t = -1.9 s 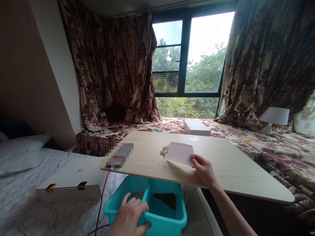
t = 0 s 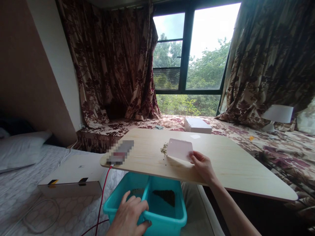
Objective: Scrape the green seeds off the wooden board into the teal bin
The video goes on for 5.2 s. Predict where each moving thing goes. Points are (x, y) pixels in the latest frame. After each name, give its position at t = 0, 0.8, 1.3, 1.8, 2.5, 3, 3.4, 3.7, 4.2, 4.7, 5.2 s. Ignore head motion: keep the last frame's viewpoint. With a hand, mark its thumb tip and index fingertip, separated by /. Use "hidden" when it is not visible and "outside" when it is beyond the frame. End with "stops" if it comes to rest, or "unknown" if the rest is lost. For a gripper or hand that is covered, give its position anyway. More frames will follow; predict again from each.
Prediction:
white plastic scraper card: (180, 150) (178, 151) (175, 153) (174, 161) (182, 149) (181, 150) (183, 151) (183, 151) (181, 152) stops
teal two-compartment bin: (145, 203) (145, 204) (142, 203) (143, 202) (153, 206) stops
left hand: (145, 222)/(146, 216) (144, 219)/(146, 216) (142, 217)/(143, 215) (143, 216)/(144, 214) (150, 226)/(151, 221) stops
right hand: (189, 153)/(186, 153) (189, 154)/(186, 154) (186, 155)/(183, 155) (188, 163)/(185, 162) (192, 153)/(189, 152) (191, 153)/(188, 152) (194, 155)/(191, 152) (194, 155)/(191, 153) (192, 155)/(189, 153) stops

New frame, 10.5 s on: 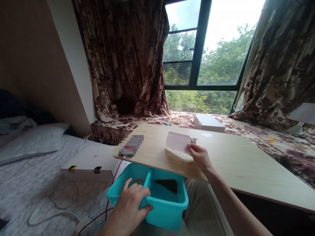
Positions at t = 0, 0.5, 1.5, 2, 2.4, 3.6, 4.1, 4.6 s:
white plastic scraper card: (178, 143) (175, 159) (197, 147) (196, 148) (196, 147) (197, 147) (198, 150) (200, 149)
teal two-compartment bin: (148, 193) (148, 193) (175, 205) (163, 200) (163, 200) hidden hidden (162, 194)
left hand: (148, 204)/(149, 202) (149, 204)/(149, 203) (177, 232)/(172, 218) (162, 217)/(163, 211) (161, 219)/(162, 213) unknown
right hand: (188, 146)/(185, 146) (188, 159)/(185, 160) (208, 152)/(205, 150) (208, 152)/(204, 151) (207, 152)/(204, 151) (208, 152)/(203, 151) (210, 154)/(206, 153) (211, 154)/(207, 153)

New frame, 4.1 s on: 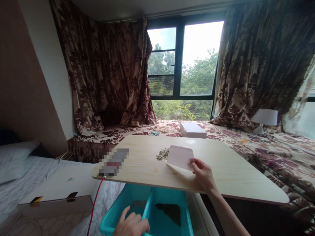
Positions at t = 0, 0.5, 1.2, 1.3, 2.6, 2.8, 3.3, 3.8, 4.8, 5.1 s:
white plastic scraper card: (181, 157) (183, 157) (177, 157) (179, 157) (177, 158) (174, 160) (171, 162) (184, 152) (181, 155) (181, 155)
teal two-compartment bin: hidden (147, 212) (141, 214) (140, 213) (140, 214) (140, 215) (139, 214) (144, 216) (153, 220) (153, 221)
right hand: (191, 161)/(188, 160) (192, 161)/(189, 160) (188, 161)/(185, 161) (189, 161)/(186, 161) (187, 162)/(184, 161) (185, 162)/(182, 162) (182, 165)/(179, 165) (191, 158)/(189, 157) stops

